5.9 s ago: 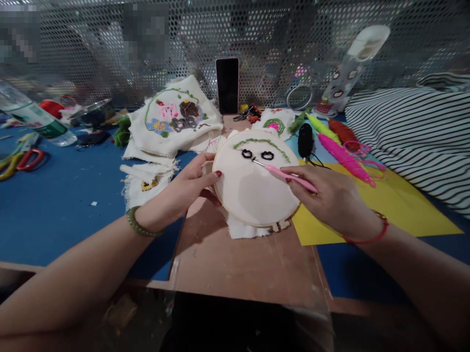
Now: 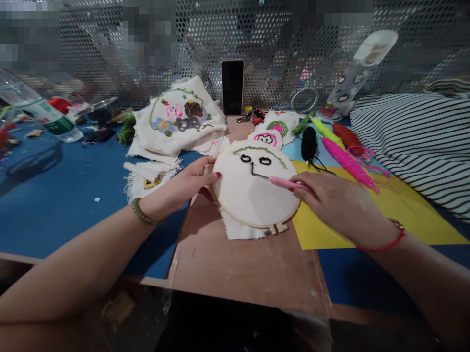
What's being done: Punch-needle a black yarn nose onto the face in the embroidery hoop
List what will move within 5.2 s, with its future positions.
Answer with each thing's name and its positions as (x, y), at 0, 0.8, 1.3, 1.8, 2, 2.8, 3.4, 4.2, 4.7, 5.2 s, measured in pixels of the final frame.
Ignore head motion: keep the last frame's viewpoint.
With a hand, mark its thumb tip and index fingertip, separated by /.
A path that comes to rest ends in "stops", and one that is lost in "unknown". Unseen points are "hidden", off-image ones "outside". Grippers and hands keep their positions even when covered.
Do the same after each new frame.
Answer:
wooden embroidery hoop with white fabric: (257, 183) (256, 172) (255, 173) (255, 172) (255, 173) (249, 187) (248, 192) stops
pink punch needle threaded with black yarn: (286, 184) (281, 177) (281, 178) (283, 178) (283, 178) (269, 199) (255, 197) (246, 234) (250, 238) (245, 241)
left hand: (227, 175)/(226, 165) (224, 167)/(222, 154) (224, 166)/(222, 154) (224, 166)/(222, 153) (223, 166)/(221, 154) (218, 183)/(223, 174) (253, 189)/(257, 188) (262, 208)/(269, 212) (271, 220)/(278, 226) (270, 225)/(281, 231)
right hand: (288, 186)/(293, 187) (297, 183)/(292, 183) (296, 183)/(298, 184) (296, 185)/(300, 187) (295, 186)/(298, 185) (286, 200)/(287, 201) (265, 213)/(266, 208) (287, 194)/(272, 176) (276, 196)/(272, 200) (278, 199)/(277, 207)

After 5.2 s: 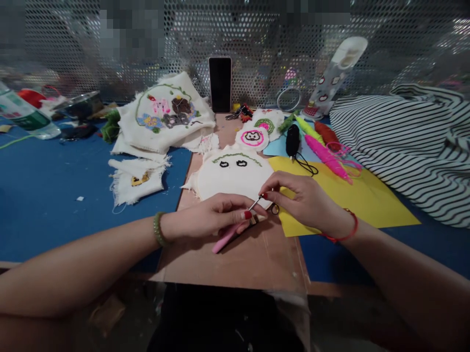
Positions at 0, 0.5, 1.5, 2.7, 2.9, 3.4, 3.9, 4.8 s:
pink punch needle threaded with black yarn: (233, 232) (226, 233) (227, 240) (229, 238) (231, 238) (238, 222) (245, 200) (248, 176)
left hand: (255, 216)/(266, 222) (255, 221)/(266, 228) (255, 227)/(267, 228) (253, 230)/(260, 223) (255, 227)/(258, 218) (257, 206)/(262, 180) (254, 180)/(251, 164) (233, 158)/(235, 153)
right hand: (263, 191)/(262, 199) (261, 198)/(263, 203) (264, 198)/(263, 207) (263, 201)/(265, 207) (264, 202)/(266, 206) (253, 185)/(257, 188) (246, 169)/(251, 173) (248, 185)/(250, 187)

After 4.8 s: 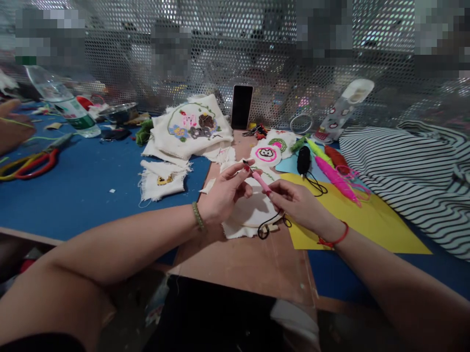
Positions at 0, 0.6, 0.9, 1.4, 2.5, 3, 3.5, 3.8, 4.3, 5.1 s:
pink punch needle threaded with black yarn: (264, 186) (275, 184) (274, 186) (280, 180) (269, 183) (266, 167) (271, 180) stops
left hand: (252, 168)/(254, 164) (255, 181)/(261, 166) (265, 201)/(275, 197) (241, 167)/(248, 164) (253, 172)/(254, 173) (243, 158)/(244, 160) (254, 168)/(254, 170) (254, 169)/(254, 170) (255, 170)/(255, 171) (254, 172)/(258, 168)
right hand: (264, 194)/(264, 197) (276, 188)/(265, 179) (276, 189)/(267, 181) (282, 185)/(273, 178) (274, 186)/(264, 188) (294, 181)/(294, 192) (304, 188)/(304, 193) (309, 190)/(309, 195) (286, 187)/(279, 174) unknown

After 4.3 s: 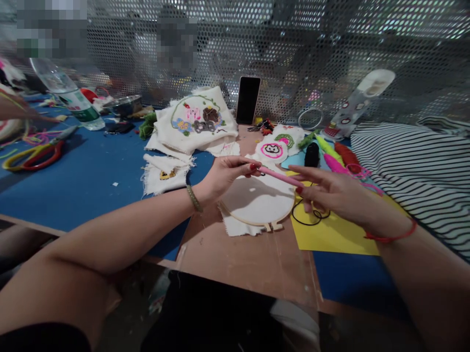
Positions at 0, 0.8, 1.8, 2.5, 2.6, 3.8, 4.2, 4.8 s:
left hand: (260, 166)/(260, 167) (259, 169)/(263, 164) (256, 165)/(253, 165) (257, 164)/(254, 167) (257, 164)/(253, 167) (246, 155)/(252, 163) (250, 167)/(253, 167) (250, 167)/(252, 167)

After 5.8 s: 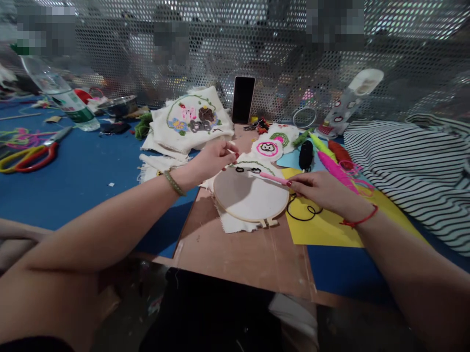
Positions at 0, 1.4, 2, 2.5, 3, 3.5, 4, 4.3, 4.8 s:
wooden embroidery hoop with white fabric: (251, 192) (253, 188) (253, 186) (254, 186) (255, 184) (255, 173) stops
pink punch needle threaded with black yarn: (272, 179) (273, 181) (274, 181) (275, 180) (277, 178) (279, 173) (280, 170) (281, 167) (284, 165)
left hand: (235, 160)/(238, 158) (225, 174)/(219, 177) (224, 175)/(223, 179) (222, 174)/(224, 177) (225, 171)/(226, 174) (227, 164)/(231, 164) (228, 160)/(233, 158) stops
right hand: (286, 184)/(284, 191) (285, 186)/(281, 186) (286, 185)/(281, 185) (288, 185)/(283, 184) (291, 183)/(285, 180) (292, 181)/(284, 176) (285, 179)/(282, 170) (289, 175)/(285, 172) (294, 170)/(285, 165)

